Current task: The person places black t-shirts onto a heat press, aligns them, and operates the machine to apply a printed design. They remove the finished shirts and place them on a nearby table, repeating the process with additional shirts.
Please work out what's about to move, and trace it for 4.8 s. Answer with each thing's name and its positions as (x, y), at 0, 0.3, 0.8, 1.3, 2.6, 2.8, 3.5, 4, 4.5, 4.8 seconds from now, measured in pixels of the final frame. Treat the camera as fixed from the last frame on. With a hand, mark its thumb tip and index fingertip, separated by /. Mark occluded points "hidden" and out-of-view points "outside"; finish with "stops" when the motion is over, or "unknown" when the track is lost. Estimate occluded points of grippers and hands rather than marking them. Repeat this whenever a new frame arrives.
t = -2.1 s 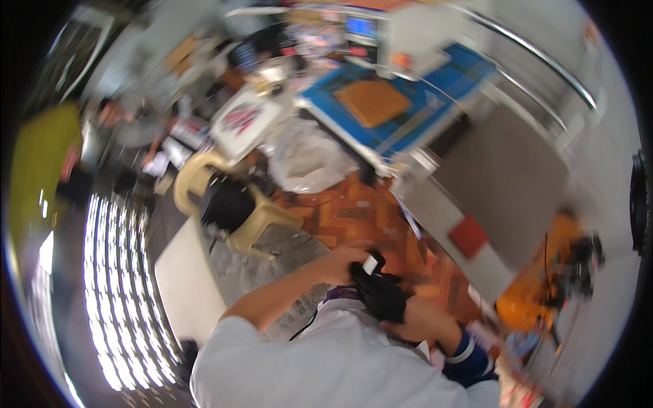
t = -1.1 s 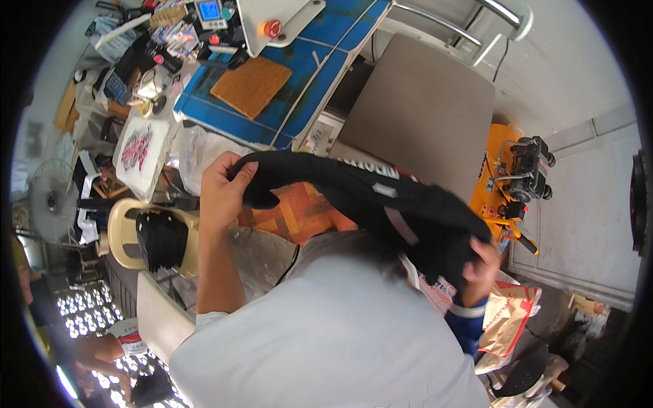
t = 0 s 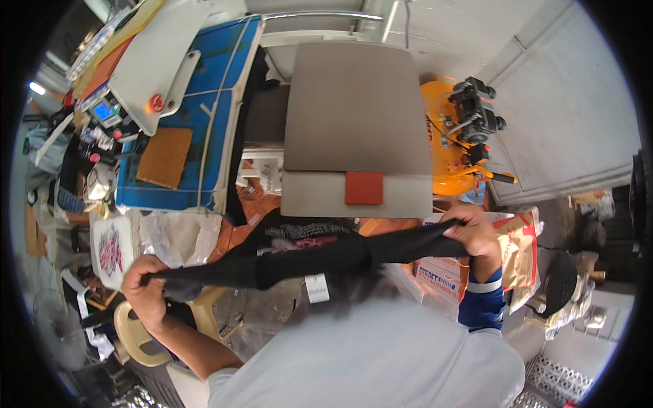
black t-shirt with printed back and pink chest logo: (311, 257) (336, 124) (337, 136) (343, 146) (331, 135) stops
sliding heat press head with blue plate: (179, 112) (179, 112) (179, 112) (179, 112) (176, 101) (176, 103) (176, 176) (280, 81) (342, 80) (355, 86)
small clear transfer film strip: (419, 166) (433, 146) (379, 80) hidden hidden hidden (236, 278) hidden hidden hidden
left hand: (160, 274)/(153, 269) (153, 61)/(144, 65) (266, 29)/(262, 31) (280, 132)/(276, 126) (152, 132)/(136, 137) (160, 128)/(139, 127) (233, 273)/(235, 265) (194, 253)/(198, 257) (182, 229)/(191, 232) (153, 151)/(170, 156)
right hand: (441, 226)/(442, 222) (513, 83)/(517, 93) (424, 44)/(427, 51) (369, 75)/(362, 69) (387, 277)/(385, 280) (384, 290)/(383, 293) (227, 261)/(224, 256) (290, 49)/(372, 35) (353, 67)/(432, 60) (351, 76)/(431, 74)

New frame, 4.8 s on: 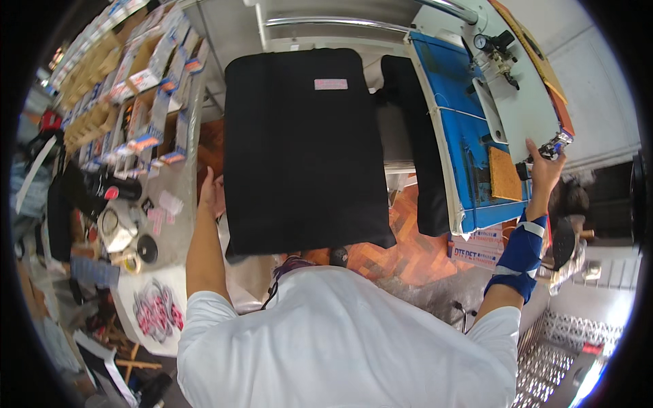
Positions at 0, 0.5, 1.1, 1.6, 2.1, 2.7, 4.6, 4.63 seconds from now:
black t-shirt with plain back: (304, 153) (308, 149) (457, 301) (415, 296) (317, 266) (293, 150) (304, 150) (304, 150)
left hand: (208, 167)/(236, 171) (249, 70)/(242, 78) (454, 284)/(469, 284) (342, 337)/(338, 321) (223, 291)/(219, 285) (126, 105)/(126, 102) (287, 69)/(278, 53) (283, 70)/(272, 53)
right hand: (529, 141)/(557, 148) (464, 126)/(456, 130) (530, 380)/(543, 353) (485, 320)/(491, 312) (434, 260)/(433, 254) (481, 86)/(480, 77) (308, 74)/(321, 55) (311, 76)/(325, 56)

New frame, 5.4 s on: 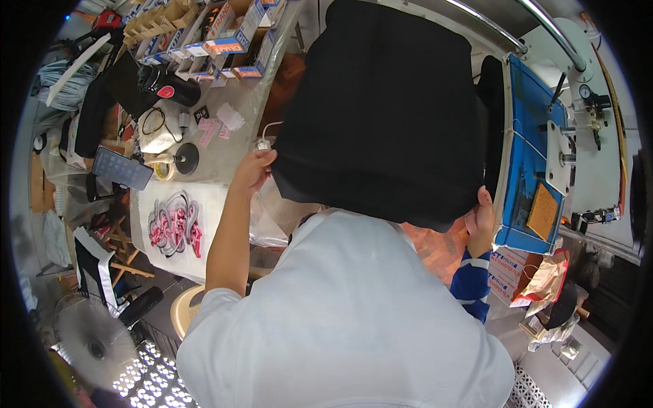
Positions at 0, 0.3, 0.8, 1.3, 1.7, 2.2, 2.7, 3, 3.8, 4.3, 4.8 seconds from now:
black t-shirt with plain back: (380, 117) (384, 115) (388, 119) (383, 109) (379, 111) (376, 107) (382, 109) (382, 106) (379, 110) (380, 115) (388, 104)
left hand: (271, 150)/(278, 150) (270, 153)/(278, 150) (268, 153)/(276, 150) (287, 120)/(293, 121) (323, 18)/(336, 31) (303, 14)/(300, 21) (315, 16)/(310, 21) (383, 25)/(386, 17) (291, 129)/(294, 130) (267, 142)/(275, 143) (252, 169)/(245, 165)
right hand: (482, 186)/(475, 186) (466, 192)/(460, 190) (467, 193)/(460, 192) (461, 160)/(457, 164) (459, 69)/(449, 69) (467, 68)/(468, 71) (473, 73)/(475, 76) (420, 41)/(426, 32) (455, 173)/(454, 169) (462, 188)/(457, 186) (471, 182)/(466, 181)

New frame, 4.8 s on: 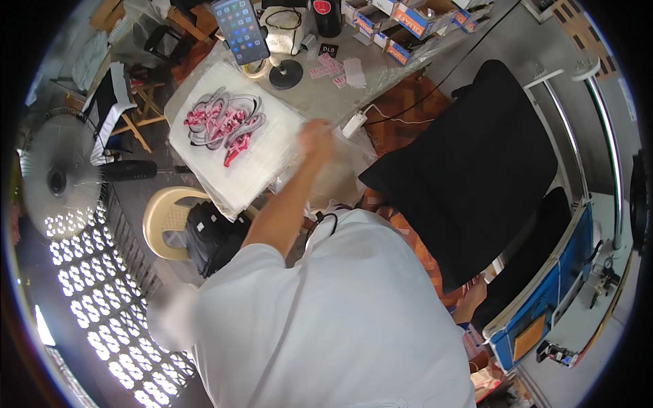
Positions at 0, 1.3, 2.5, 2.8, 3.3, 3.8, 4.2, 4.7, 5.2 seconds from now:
large transfer sheet with microscope design: (225, 124) (477, 170) (493, 168) (487, 168) stops
left hand: (330, 131)/(326, 123) (450, 232)/(457, 219) (489, 152)/(497, 149) (467, 132)/(476, 126) (520, 124)/(524, 119) (510, 126)/(517, 119) (510, 126)/(517, 118) (510, 126)/(517, 118) (504, 76)/(503, 69)
right hand: (484, 272)/(480, 269) (482, 204)/(481, 194) (480, 217)/(502, 211) (484, 229)/(501, 223) (482, 231)/(499, 225) (482, 231)/(498, 224) (483, 231)/(498, 224) (483, 230)/(498, 223) (540, 194)/(538, 195)

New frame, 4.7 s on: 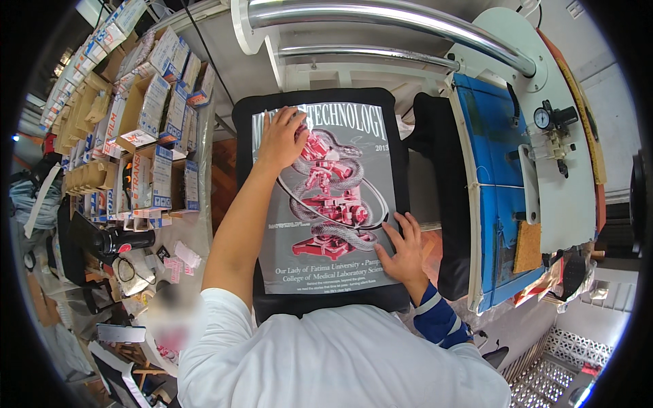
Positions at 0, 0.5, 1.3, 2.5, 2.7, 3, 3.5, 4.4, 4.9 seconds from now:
black t-shirt with plain back: (324, 198) (327, 197) (330, 198) (327, 228) (327, 228) (327, 228) (327, 228) (327, 228) (324, 218)
large transfer sheet with microscope design: (325, 197) (327, 195) (327, 195) (327, 219) (327, 221) (327, 220) (327, 217) (326, 212) (323, 195)
left hand: (306, 133)/(303, 116) (255, 102)/(249, 97) (230, 129)/(228, 120) (266, 265)/(262, 257) (268, 264)/(262, 256) (267, 263)/(262, 256) (266, 263)/(262, 256) (265, 261)/(262, 252) (224, 252)/(230, 246)
right hand: (378, 246)/(385, 225) (403, 132)/(404, 132) (415, 117)/(412, 115) (393, 258)/(397, 250) (391, 257)/(396, 248) (389, 257)/(395, 249) (389, 258)/(395, 250) (392, 255)/(397, 247) (432, 236)/(422, 235)

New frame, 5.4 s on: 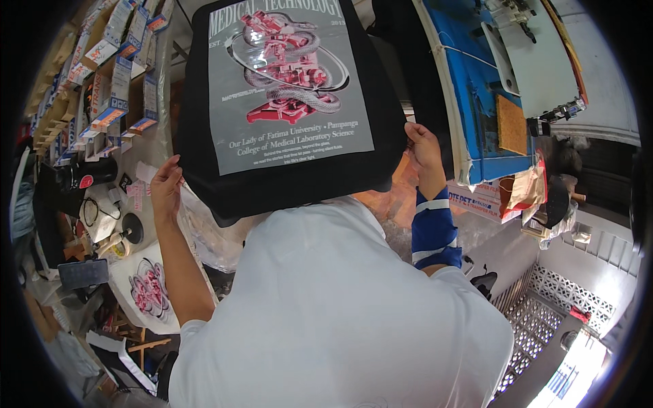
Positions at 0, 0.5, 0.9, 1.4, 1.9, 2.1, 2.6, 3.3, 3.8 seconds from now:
sliding heat press head with blue plate: (495, 71) (495, 71) (495, 71) (495, 71) (495, 71) (495, 71) (490, 65) (409, 52) (305, 63)
left hand: (180, 169)/(177, 155) (189, 168)/(188, 157) (185, 92)/(214, 94) (163, 68)/(170, 63) (159, 62)/(166, 57) (171, 82)/(175, 84) (227, 198)/(228, 199) (260, 208)/(260, 208) (246, 219)/(250, 220)
right hand: (407, 123)/(404, 125) (402, 127)/(401, 130) (382, 55)/(372, 67) (391, 28)/(386, 25) (394, 24)/(389, 23) (390, 37)/(399, 28) (525, 118)/(530, 125) (446, 120)/(492, 112) (302, 129)/(382, 46)

